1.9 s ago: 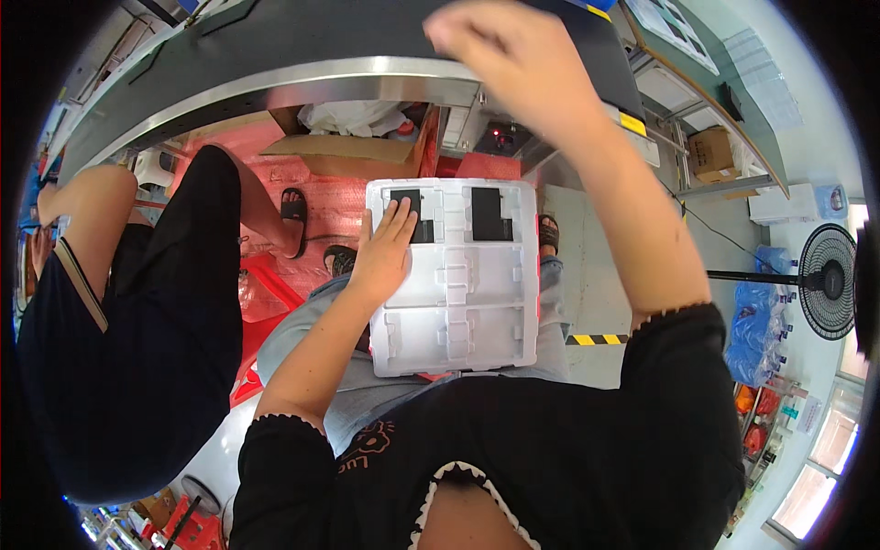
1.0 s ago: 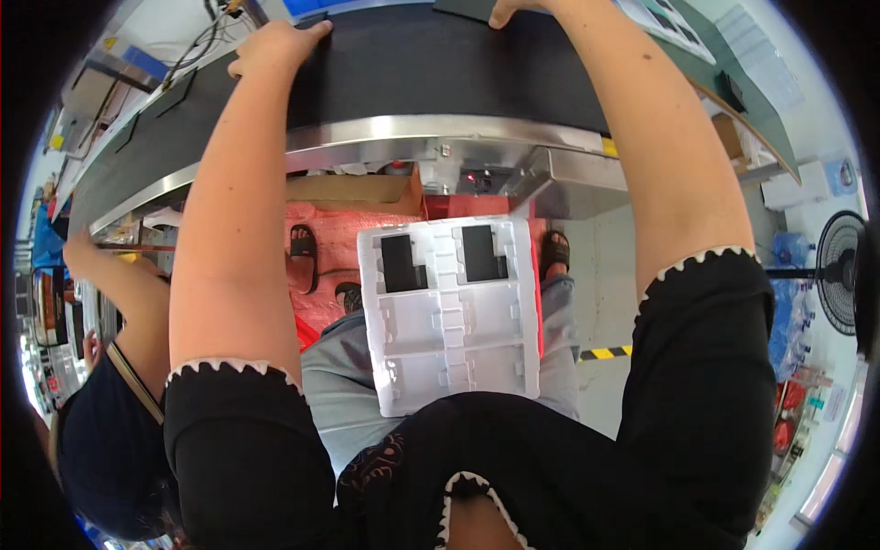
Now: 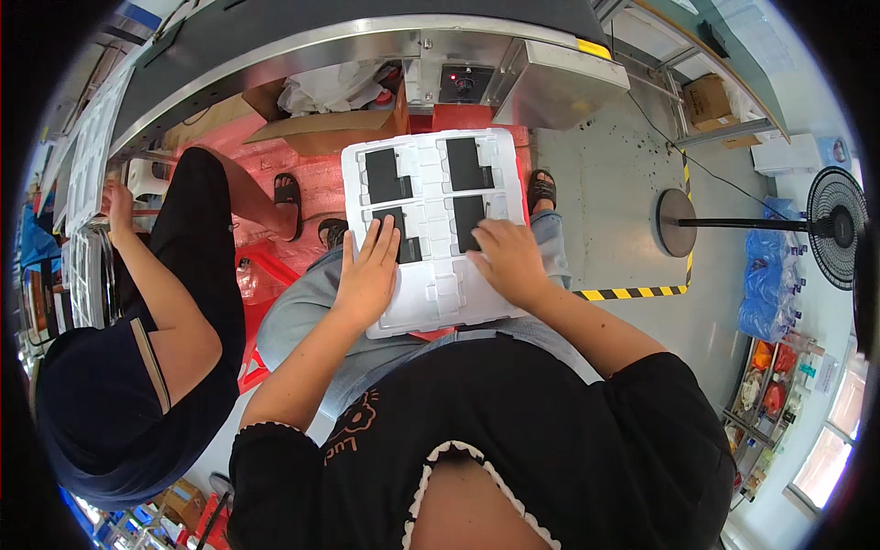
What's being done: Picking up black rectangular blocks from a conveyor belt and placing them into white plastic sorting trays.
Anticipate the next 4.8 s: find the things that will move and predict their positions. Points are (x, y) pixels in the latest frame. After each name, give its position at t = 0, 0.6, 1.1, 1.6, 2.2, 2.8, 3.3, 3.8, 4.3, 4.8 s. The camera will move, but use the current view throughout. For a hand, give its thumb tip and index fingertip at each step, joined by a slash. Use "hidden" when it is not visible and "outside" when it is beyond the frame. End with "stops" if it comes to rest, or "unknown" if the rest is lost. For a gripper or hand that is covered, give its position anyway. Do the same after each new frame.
black rectangular block: (162, 44) (162, 44) outside (367, 50) (410, 293) (404, 298) hidden hidden hidden hidden
black rectangular block: hidden hidden outside (445, 99) (490, 280) (493, 287) (496, 293) hidden hidden hidden
white plastic tray: (93, 148) (93, 148) (93, 148) (93, 148) (93, 148) (93, 148) (382, 242) (447, 232) (439, 225) (446, 221)
left hand: (395, 266)/(396, 230) (294, 101)/(268, 69) outside (391, 92)/(358, 7) (394, 310)/(404, 277) (240, 131)/(276, 120) (260, 241)/(280, 230) (359, 215)/(345, 203) (363, 212)/(354, 221) (367, 219)/(356, 218)
right hand: (471, 261)/(481, 235) outside outside outside (496, 298)/(514, 304) unknown

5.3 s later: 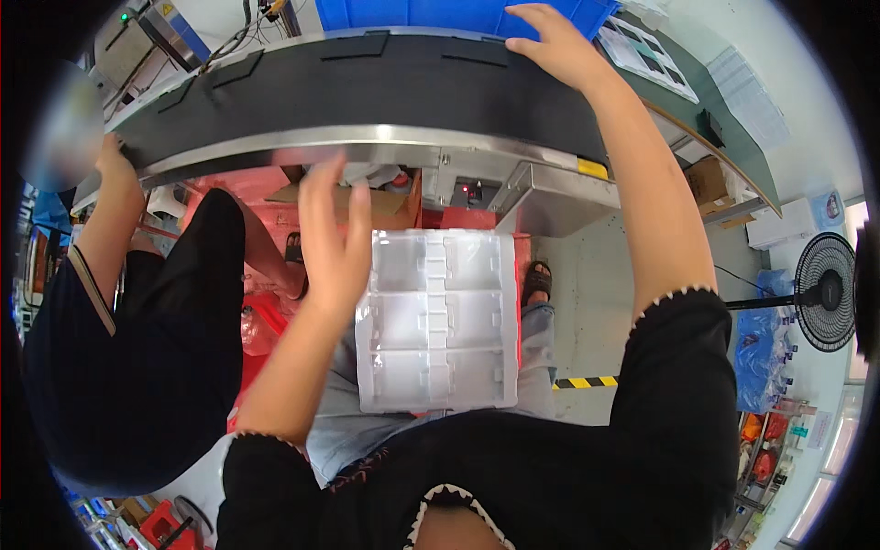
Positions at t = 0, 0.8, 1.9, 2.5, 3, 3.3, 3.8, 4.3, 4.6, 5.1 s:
black rectangular block: (474, 52) (465, 250) (461, 261) stops
black rectangular block: (353, 47) (349, 100) (407, 269) (387, 264) stops
black rectangular block: (236, 69) hidden hidden hidden (470, 318) stops
black rectangular block: (175, 96) hidden hidden hidden hidden (403, 314) (395, 322) stops
black rectangular block: hidden hidden hidden hidden hidden hidden hidden (471, 48) (476, 165) (474, 376)
black rectangular block: hidden hidden hidden hidden hidden hidden hidden (334, 46) (353, 154) (403, 343)
left hand: (365, 193)/(344, 161) (379, 103)/(339, 47) (400, 278)/(397, 242) (433, 79)/(396, 43) (458, 100)/(408, 44) (397, 336)/(408, 271) (386, 348)/(394, 315) (367, 93)/(347, 65) (405, 47)/(368, 46) (394, 366)/(401, 311)
right hand: (510, 31)/(516, 23) (484, 255)/(513, 268) (474, 42)/(482, 19) (537, 58)/(552, 49) (486, 324)/(496, 337) (474, 330)/(492, 333) (461, 299)/(454, 258) (499, 54)/(505, 32) (535, 87)/(543, 80) (475, 390)/(499, 394)

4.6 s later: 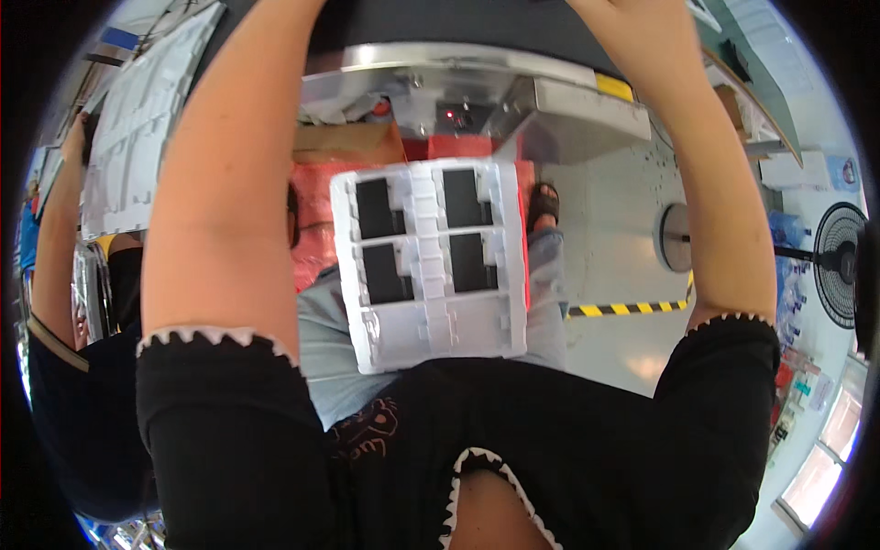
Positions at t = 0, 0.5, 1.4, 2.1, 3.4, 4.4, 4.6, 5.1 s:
black rectangular block: (482, 86) (485, 323) (479, 317) hidden hidden hidden hidden hidden
black rectangular block: (315, 87) (402, 305) (399, 325) hidden hidden hidden hidden hidden
white plastic tray: (144, 124) (144, 124) (144, 124) (403, 262) (442, 272) stops
black rectangular block: hidden hidden hidden hidden hidden outside (475, 188) (481, 209)
black rectangular block: hidden hidden hidden hidden (203, 16) outside (361, 1) (405, 189)
left hand: outside (394, 327)/(395, 269) (276, 214)/(296, 186) (300, 254)/(311, 256) (354, 252)/(355, 250) outside outside (393, 221)/(388, 137)
right hand: outside (486, 339)/(512, 341) (511, 349)/(503, 337) (501, 266)/(489, 278) (518, 277)/(529, 266) outside (500, 184)/(538, 201) (492, 223)/(520, 252)

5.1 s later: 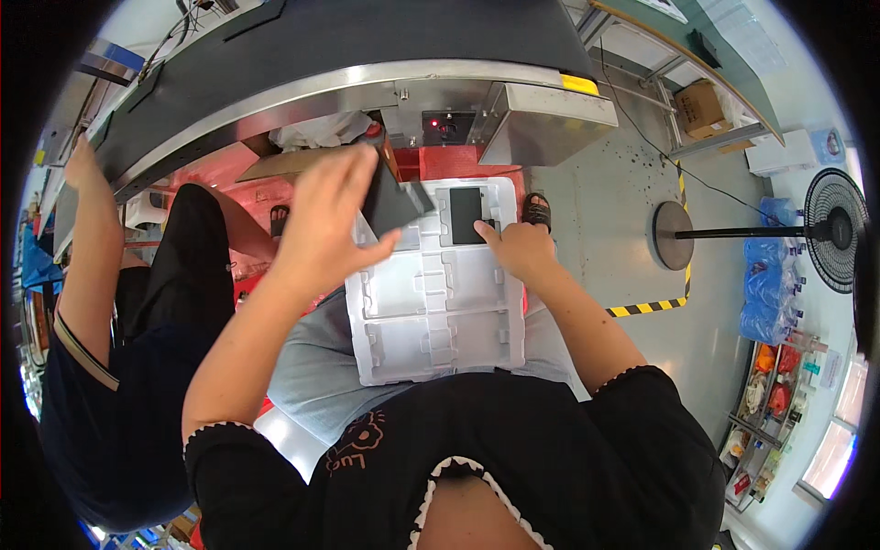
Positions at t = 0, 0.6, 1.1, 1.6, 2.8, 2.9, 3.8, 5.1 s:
black rectangular block: (392, 197) (388, 221) (377, 223) stops
black rectangular block: hidden hidden outside (488, 271) (469, 274) stops
black rectangular block: hidden hidden hidden hidden hidden hidden (411, 86) (474, 329)
left hand: (383, 227)/(372, 147) (378, 251)/(386, 213) (297, 105)/(292, 69) outside/(277, 2) (361, 278)/(358, 249) (317, 239)/(311, 212) (296, 40)/(252, 27) (202, 214)/(244, 182)
right hand: (478, 228)/(508, 253) outside outside (490, 270)/(523, 278) (466, 232)/(471, 202) (470, 165)/(473, 143) (465, 97)/(491, 89) (502, 359)/(481, 346)

